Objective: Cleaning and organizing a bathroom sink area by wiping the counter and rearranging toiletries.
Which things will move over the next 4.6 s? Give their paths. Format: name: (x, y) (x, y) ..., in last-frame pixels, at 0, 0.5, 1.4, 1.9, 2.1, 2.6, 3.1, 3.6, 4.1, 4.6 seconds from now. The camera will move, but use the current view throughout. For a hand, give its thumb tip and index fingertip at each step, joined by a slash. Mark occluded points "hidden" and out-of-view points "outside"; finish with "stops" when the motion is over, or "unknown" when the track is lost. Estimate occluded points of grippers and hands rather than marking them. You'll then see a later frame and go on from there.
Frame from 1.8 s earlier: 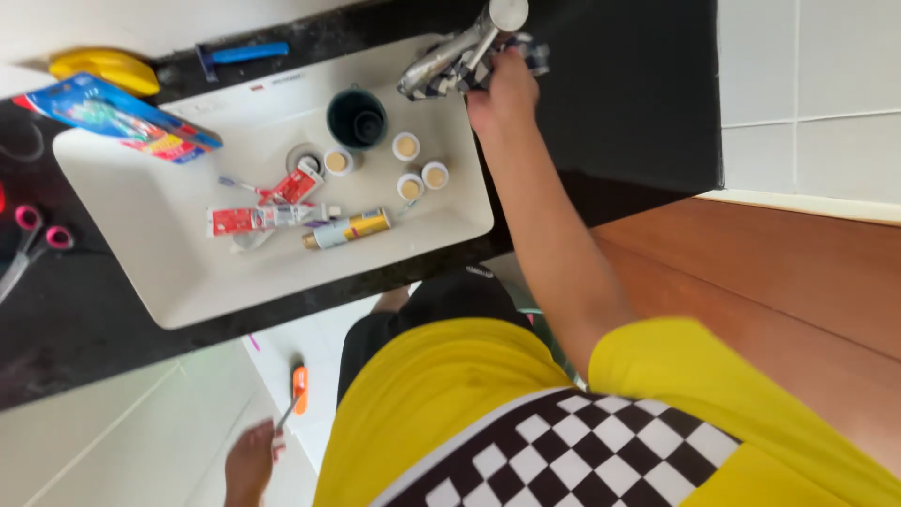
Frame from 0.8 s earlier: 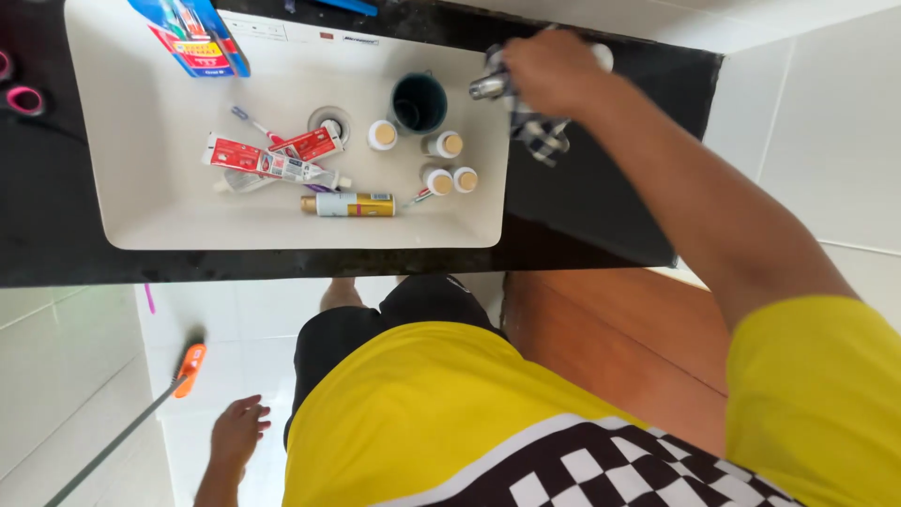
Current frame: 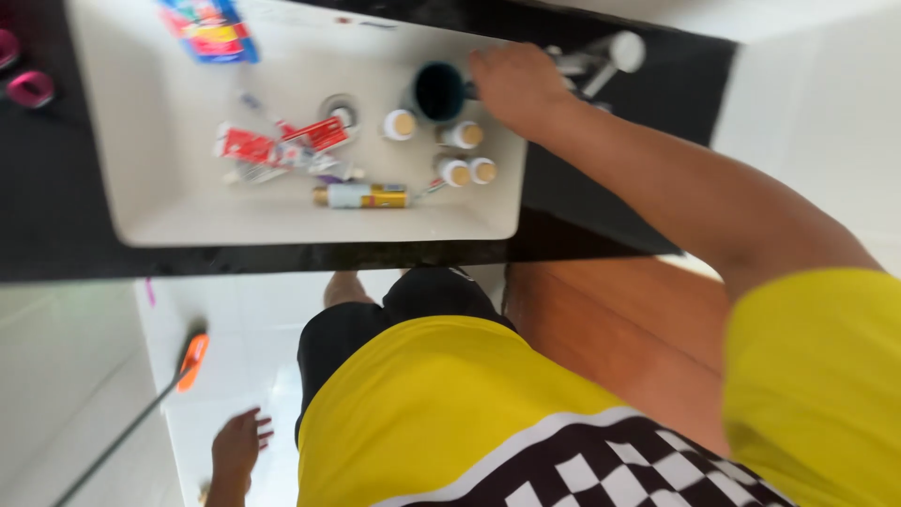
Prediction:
checkered cloth: (563, 68) (573, 92) (564, 82) (541, 127) (518, 100) (501, 71) (576, 114) (559, 84) (556, 87) (557, 50)
dark teal mug: (438, 92) (438, 92) (438, 92) (444, 84) (412, 87) (333, 75) (345, 77) stops
white and gold bottle with tan cap: (400, 124) (400, 124) (400, 124) (400, 124) (400, 124) (400, 124) (377, 142) (377, 154) (375, 165) (375, 165)
chrome faucet handle: (615, 63) (615, 63) (615, 63) (624, 45) (619, 37) stops
left hand: (252, 417)/(260, 410) (251, 432)/(257, 425) (251, 388)/(255, 378) (459, 124)/(452, 42) (429, 118)/(428, 46) (364, 110)/(348, 22) (392, 192)/(364, 154) (385, 180)/(378, 148) (412, 184)/(361, 117) (355, 226)/(313, 173)
right hand: (500, 87)/(480, 56) (583, 66)/(581, 53) (614, 66)/(597, 47) (578, 84)/(575, 85) (574, 75)/(567, 76) (537, 69)/(533, 51) (616, 112)/(599, 92) (568, 67)/(597, 44) (559, 104)/(568, 85) (560, 70)/(576, 40)

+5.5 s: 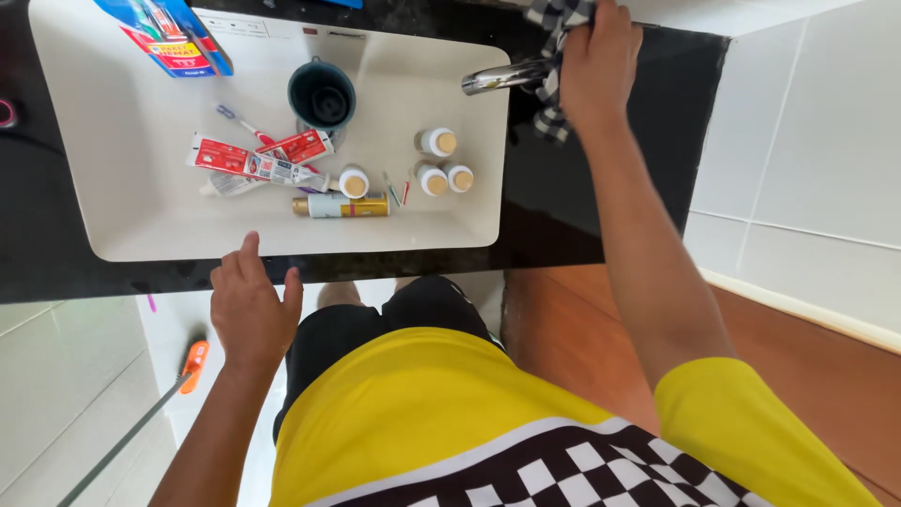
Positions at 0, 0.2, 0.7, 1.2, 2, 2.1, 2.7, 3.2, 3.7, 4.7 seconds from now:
checkered cloth: (558, 56) (564, 38) (538, 126) (492, 89) (536, 87) (535, 86) (567, 164) (618, 200) (523, 238) (71, 234)
left hand: (295, 275)/(252, 238) (290, 283)/(251, 247) (312, 286)/(287, 254) (269, 306)/(233, 273) (269, 302)/(229, 273) (274, 298)/(237, 269) (318, 271)/(291, 250) (318, 295)/(288, 271) (230, 337)/(208, 314) (148, 469)/(132, 465)
right hand: (580, 42)/(590, 7) (585, 40)/(594, 9) (558, 141)/(571, 115) (515, 121)/(527, 71) (588, 91)/(576, 71) (594, 85)/(577, 65) (571, 183)/(582, 154) (629, 197)/(636, 169) (493, 266)/(505, 233) (34, 292)/outside

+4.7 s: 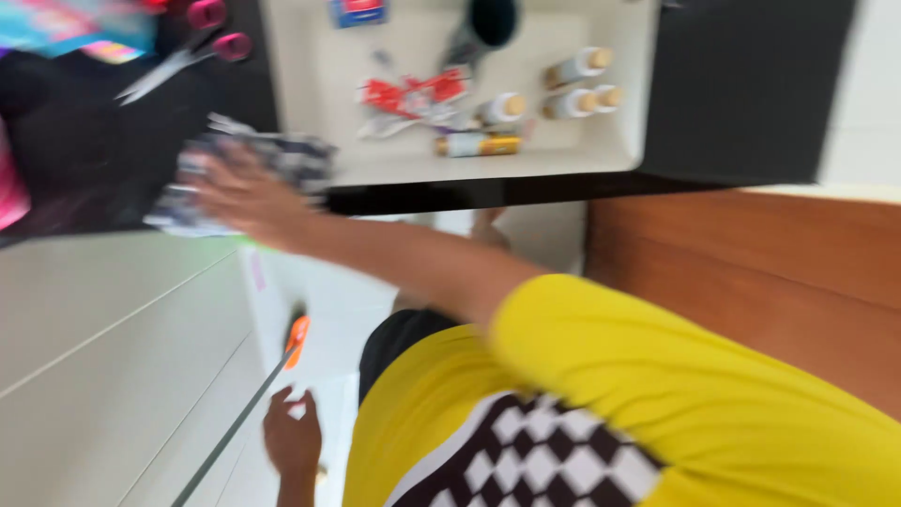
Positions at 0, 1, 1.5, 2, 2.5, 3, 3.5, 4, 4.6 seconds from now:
white and gold bottle with tan cap: (577, 66) (577, 66) (577, 66) (577, 66) (674, 49) (781, 30) outside outside outside
white and gold bottle with tan cap: (569, 104) (569, 104) (569, 104) (569, 104) (569, 104) (569, 104) (569, 104) (569, 104) (559, 134)
white and gold bottle with tan cap: (602, 99) (611, 110) outside outside outside stops
right hand: (233, 217)/(202, 200) (623, 122)/(636, 95) outside outside (624, 96)/(617, 34) (868, 7)/outside outside (779, 28)/(786, 15) (573, 148)/(555, 128)

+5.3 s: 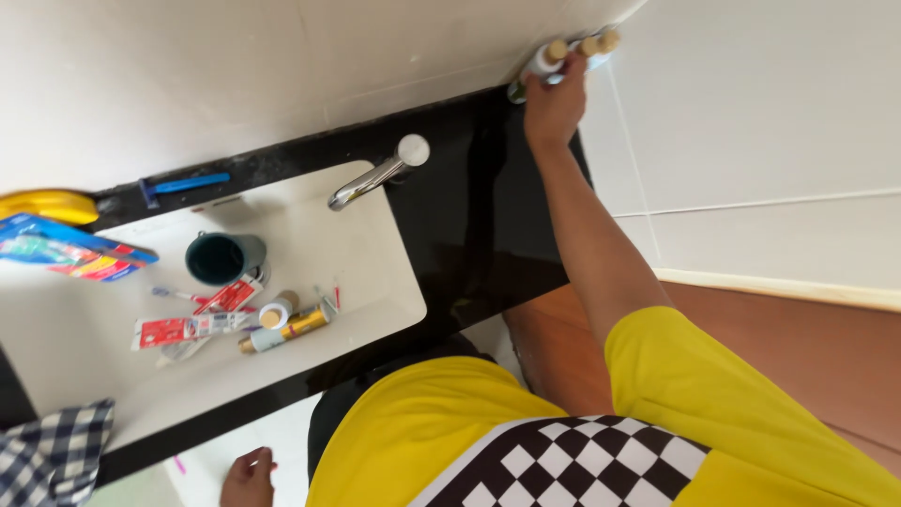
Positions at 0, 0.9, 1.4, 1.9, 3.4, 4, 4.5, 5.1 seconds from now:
white and gold bottle with tan cap: (279, 310) (279, 310) (279, 310) (266, 298) (502, 85) (522, 80) (581, 84) hidden
left hand: (266, 450)/(262, 458) (279, 346)/(286, 342) (338, 190)/(346, 213) (293, 302)/(277, 286) (271, 295)/(190, 282) (246, 302)/(152, 282) (243, 334)/(163, 327) (189, 355)/(128, 348)
right hand: (525, 77)/(555, 59) (392, 153)/(375, 163) (384, 205)/(369, 212) (365, 214)/(355, 207) (471, 99)/(492, 90) (494, 97)/(521, 81) (556, 100)/(582, 92) (532, 154)/(538, 144)

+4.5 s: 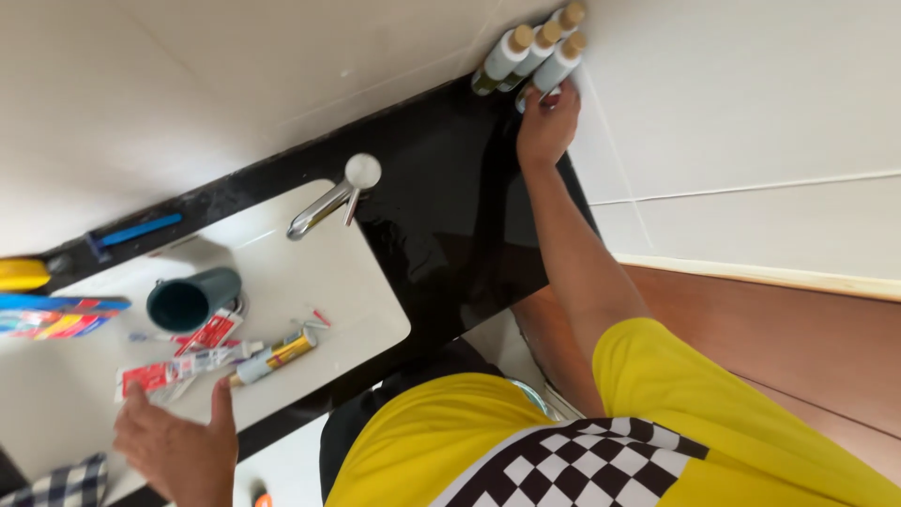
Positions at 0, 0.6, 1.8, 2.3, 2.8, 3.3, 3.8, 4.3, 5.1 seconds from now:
white and gold bottle with tan cap: (273, 359) (273, 359) (273, 359) (260, 365) (439, 252) (531, 78) (520, 100) stops
red and white toothpaste tube: (183, 368) (183, 368) (189, 378) (191, 463) (229, 447) (280, 415) (367, 363) (481, 243) (435, 278)
red and white toothpaste tube: (204, 339) (204, 339) (178, 358) (156, 464) (204, 433) (255, 399) (341, 335) (467, 232) (518, 210)
left hand: (223, 387)/(136, 395) (172, 414)/(105, 418) (159, 399)/(156, 391) (157, 498)/(136, 497) (203, 471)/(186, 462) (256, 445)/(234, 423) (348, 384)/(332, 352) (473, 288)/(456, 275) (446, 311)/(420, 314)
right hand: (529, 93)/(556, 80) (510, 154)/(515, 142) (419, 305)/(419, 290) (271, 363)/(281, 348) (424, 276)/(442, 250) (506, 88)/(540, 91) (485, 227)/(484, 214) (487, 293)/(481, 283) (539, 180)/(523, 156)

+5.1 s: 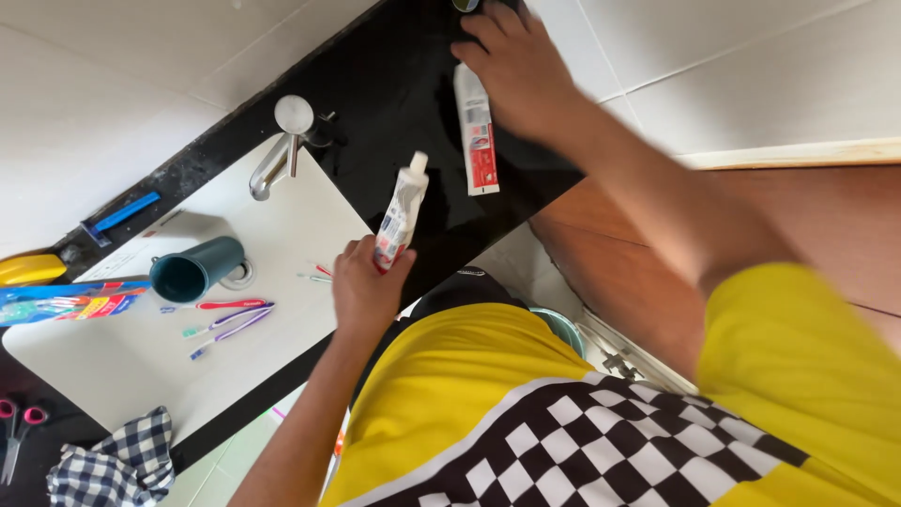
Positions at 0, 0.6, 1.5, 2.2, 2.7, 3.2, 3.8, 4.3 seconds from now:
red and white toothpaste tube: (398, 218) (533, 78) (567, 77) stops
red and white toothpaste tube: (477, 130) (496, 113) stops
red toothbrush: (220, 304) (220, 304) (220, 304) (215, 292) (361, 255) (507, 104) (521, 121) (521, 121)
left hand: (409, 253)/(384, 259) (471, 146)/(447, 137) (399, 294)/(391, 293) outside (308, 480)/(303, 486) (300, 446)/(298, 458) (305, 468)/(305, 477) outside
right hand: (493, 89)/(469, 63) (550, 103)/(552, 80) (398, 260)/(408, 253) (229, 300)/(232, 290) (366, 288)/(373, 282) (510, 135)/(519, 133) (360, 255)/(361, 252) (232, 318)/(229, 308)

